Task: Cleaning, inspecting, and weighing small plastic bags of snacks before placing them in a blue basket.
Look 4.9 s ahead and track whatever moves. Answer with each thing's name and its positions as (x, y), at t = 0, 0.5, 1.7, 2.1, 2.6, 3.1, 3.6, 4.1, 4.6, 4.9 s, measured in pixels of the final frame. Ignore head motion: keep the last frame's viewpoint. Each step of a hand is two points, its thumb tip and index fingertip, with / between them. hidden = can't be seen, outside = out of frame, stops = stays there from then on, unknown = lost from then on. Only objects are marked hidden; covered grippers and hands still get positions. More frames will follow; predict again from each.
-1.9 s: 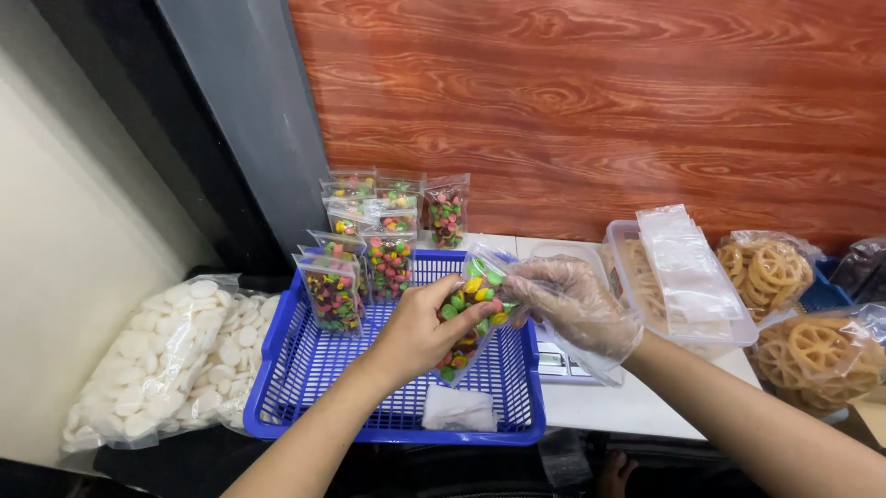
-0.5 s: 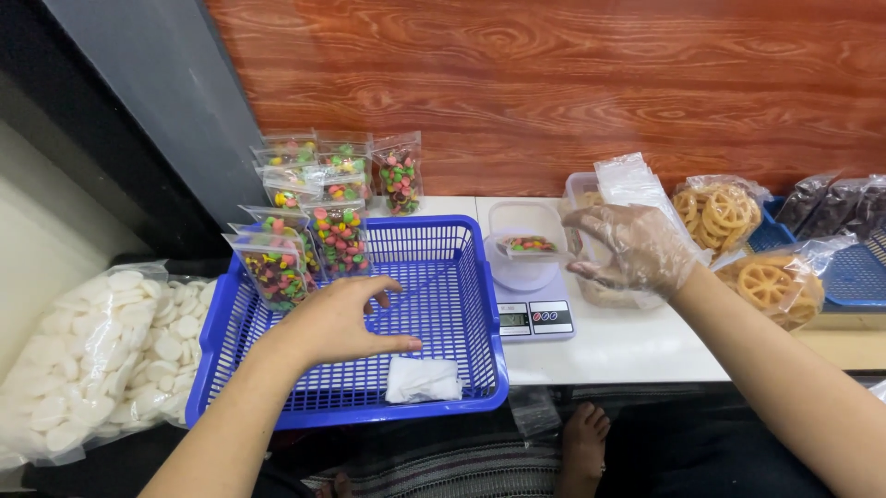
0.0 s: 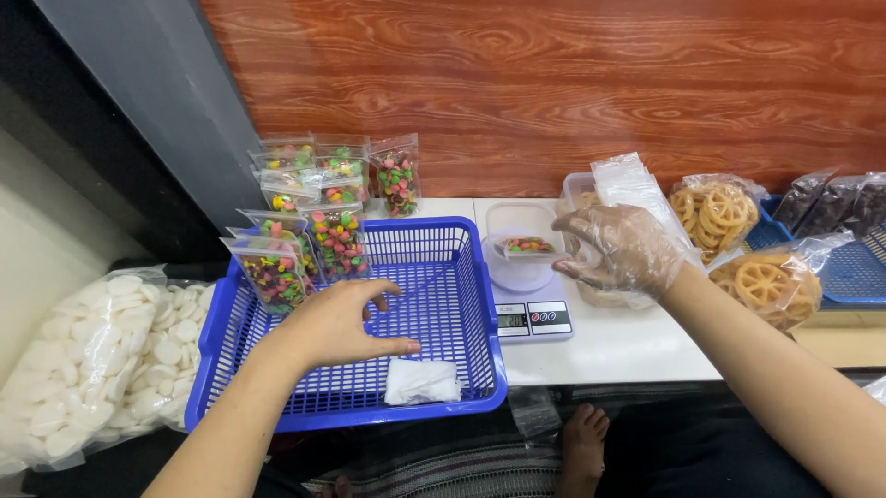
small zip bag of colorful snacks: (527, 248) (527, 202) (327, 244) (381, 281) (358, 247) (370, 291) (372, 287) stops
white wiping tissue: (422, 382) (422, 382) (407, 339) (367, 243) (332, 312) (339, 268) (353, 248) (362, 231) (374, 232) (372, 237)
left hand: (416, 347)/(398, 293) (426, 299)/(409, 231) (326, 224)/(315, 216) (364, 217)/(383, 213) (317, 215)/(368, 215) (286, 208)/(383, 222) (296, 206)/(376, 225) (347, 211)/(393, 215) (368, 220)/(383, 216) (361, 220)/(400, 221)
right hand: (558, 264)/(554, 225) (565, 209)/(559, 193) (399, 332)/(398, 331) (381, 267)/(372, 255) (369, 331)/(341, 336) (375, 288)/(335, 295) (387, 272)/(360, 270) (388, 247)/(365, 235) (396, 250)/(368, 234) (393, 258)/(365, 246)

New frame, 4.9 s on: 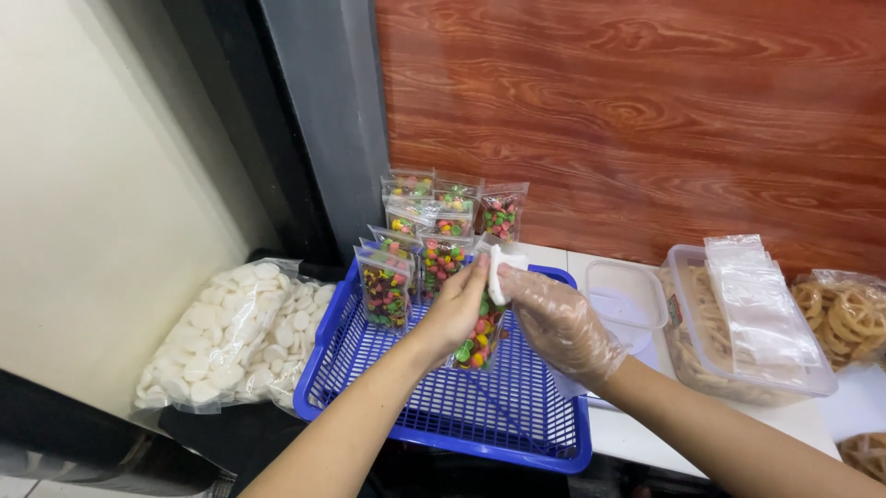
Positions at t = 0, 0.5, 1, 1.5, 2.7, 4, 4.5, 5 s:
small zip bag of colorful snacks: (483, 315) (488, 320) (482, 314) (469, 271) (460, 290) (464, 304) (467, 296) (479, 315)
white wiping tissue: (503, 273) (502, 270) (497, 270) (466, 315) (532, 283) (482, 288) (474, 297) (487, 255)
left hand: (486, 254)/(514, 262) (490, 258)/(512, 279) (483, 261)/(500, 256) (444, 243)/(480, 264) (489, 252)/(426, 239) (468, 246)/(476, 241) (446, 234)/(473, 252) (477, 243)/(487, 248)
right hand: (510, 295)/(490, 279) (515, 284)/(497, 274) (508, 283)/(488, 273) (493, 325)/(461, 333) (541, 283)/(535, 268) (497, 310)/(465, 298) (495, 314)/(456, 304) (500, 280)/(483, 249)

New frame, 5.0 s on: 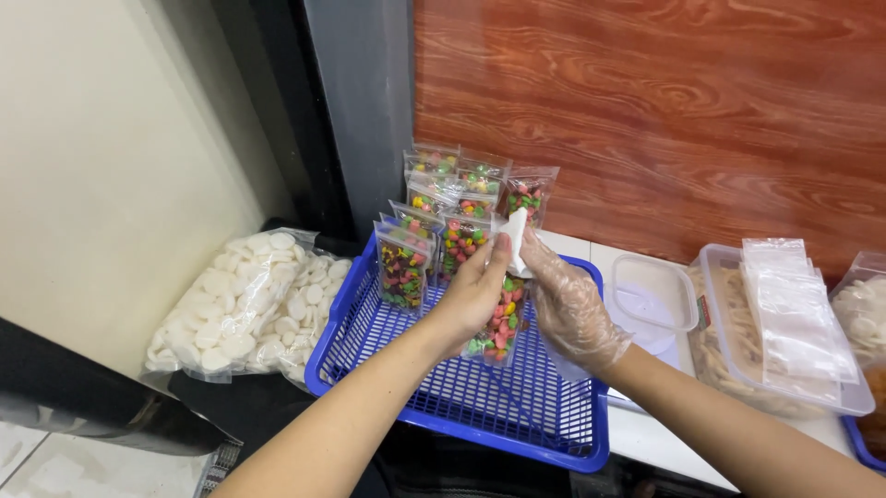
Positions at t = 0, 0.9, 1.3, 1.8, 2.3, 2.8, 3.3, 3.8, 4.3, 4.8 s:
small zip bag of colorful snacks: (504, 304) (514, 261) (547, 269) (706, 228) (683, 266) (664, 276) (660, 275) (660, 275) (660, 275) (654, 245)
white wiping tissue: (516, 242) (517, 402) stops
left hand: (512, 229)/(517, 235) (520, 295)/(539, 215) (546, 306)/(581, 248) (522, 358)/(531, 307) (521, 366)/(526, 315) (517, 363)/(521, 317) (517, 362)/(521, 318) (514, 366)/(518, 319) (516, 368)/(518, 324) (555, 317)/(547, 251)
right hand: (531, 270)/(515, 236) (527, 320)/(510, 320) (589, 268)/(569, 291) (766, 226)/(757, 218) (733, 252)/(725, 243) (697, 274)/(706, 234) (693, 275)/(697, 236) (699, 273)/(698, 235) (693, 257)/(704, 223) (708, 220)/(708, 226)

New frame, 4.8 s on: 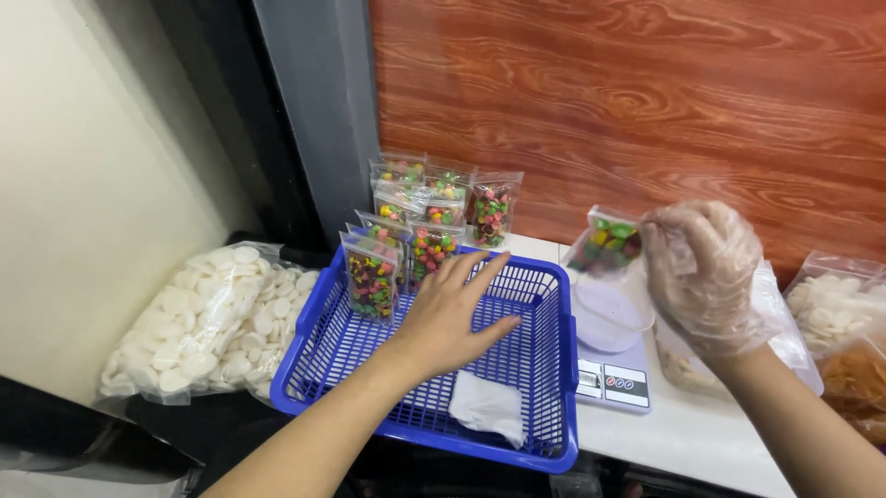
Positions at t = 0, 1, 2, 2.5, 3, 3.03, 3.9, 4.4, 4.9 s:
small zip bag of colorful snacks: (605, 245) (469, 269) (485, 273) (483, 275) (480, 293) (482, 290) (501, 297) (514, 307) (508, 312)
white wiping tissue: (487, 407) (485, 404) (476, 304) (474, 283) (495, 260) (499, 259) (501, 257) (523, 247) (520, 245)
left hand: (518, 319)/(508, 254) (486, 275)/(473, 268) (473, 223)/(478, 235) (462, 239)/(506, 264) (456, 221)/(510, 246) (455, 230)/(507, 253) (492, 249)/(499, 231) (526, 289)/(525, 258) (507, 266)/(520, 254)
right hand: (655, 219)/(655, 225) (474, 398)/(477, 380) (495, 320)/(469, 306) (484, 307)/(473, 295) (501, 282)/(497, 274) (500, 286)/(495, 276) (507, 281)/(496, 266) (533, 266)/(523, 250) (524, 275)/(515, 261)

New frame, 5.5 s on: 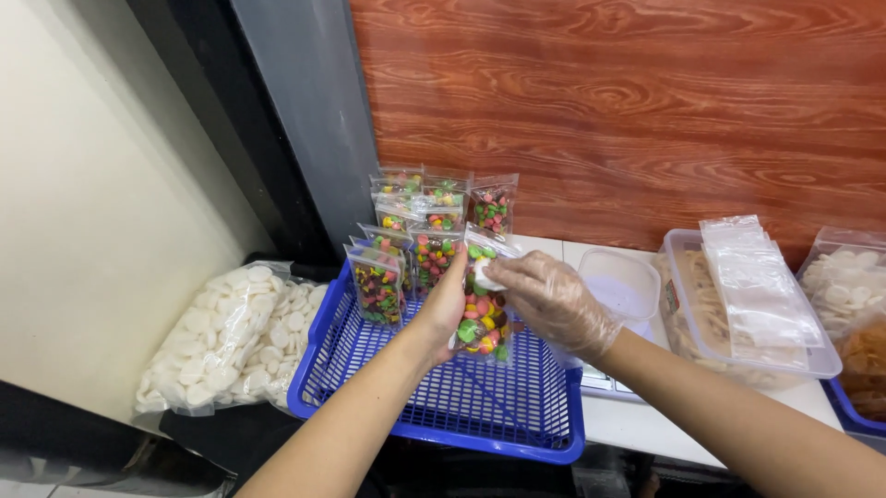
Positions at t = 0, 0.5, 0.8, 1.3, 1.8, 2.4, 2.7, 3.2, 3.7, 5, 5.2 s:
small zip bag of colorful snacks: (486, 297) (478, 289) (471, 279) (476, 282) (476, 278) (473, 296) (474, 301) (485, 307) (496, 282) (476, 293) (479, 302)
white wiping tissue: (487, 274) (483, 272) (470, 293) (478, 291) (451, 336) (467, 288) (478, 277) (481, 281) (509, 247) (474, 301) (486, 286)
left hand: (476, 218)/(517, 270) (467, 239)/(480, 246) (458, 233)/(474, 236) (461, 245)/(472, 238) (415, 236)/(459, 247) (419, 230)/(475, 249) (424, 231)/(487, 246) (449, 230)/(492, 251) (510, 315)/(501, 239) (462, 241)/(472, 244) (470, 241)/(506, 259)
right hand: (505, 283)/(488, 267) (499, 285)/(483, 276) (494, 308)/(473, 294) (474, 322)/(455, 317) (470, 337)/(438, 340) (490, 298)/(464, 296) (495, 292)/(480, 286) (503, 298)/(485, 288) (515, 257)/(510, 246) (491, 311)/(472, 311) (497, 297)/(482, 295)

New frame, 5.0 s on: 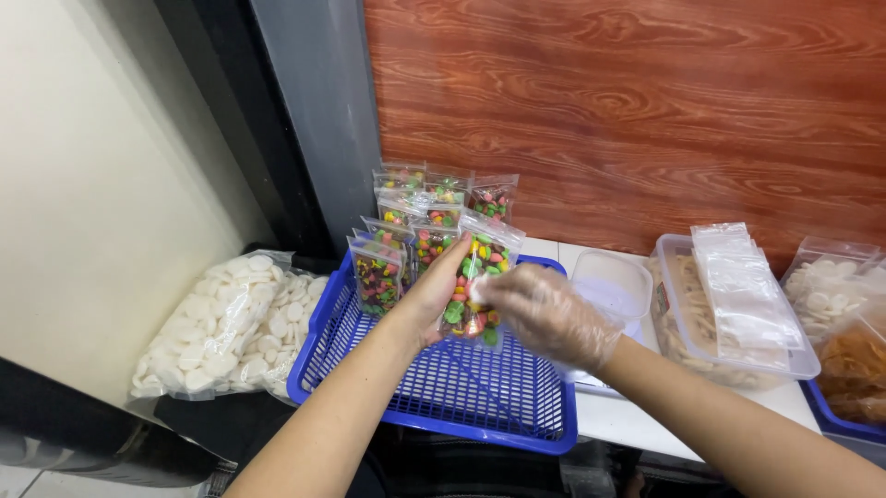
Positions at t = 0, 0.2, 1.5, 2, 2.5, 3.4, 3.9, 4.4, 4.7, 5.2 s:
small zip bag of colorful snacks: (480, 282) (482, 291) (481, 284) (494, 290) (494, 311) (455, 259) (444, 264) (477, 298) (485, 298) (478, 286)
white wiping tissue: (479, 289) (491, 276) (472, 292) (508, 248) (505, 251) (463, 342) (542, 283) (512, 288) (503, 280) (482, 263)
left hand: (470, 231)/(477, 235) (478, 230)/(510, 251) (427, 227)/(472, 244) (488, 243)/(503, 235) (499, 264)/(505, 246) (445, 213)/(458, 227) (478, 232)/(433, 222) (491, 236)/(532, 241) (494, 239)/(526, 257) (472, 242)/(484, 230)
right hand: (494, 300)/(477, 299) (501, 287)/(487, 284) (486, 303)/(467, 298) (516, 259)/(507, 250) (507, 264)/(504, 255) (474, 345)/(464, 347) (535, 278)/(528, 263) (504, 279)/(500, 270) (517, 269)/(506, 263) (499, 283)/(491, 269)

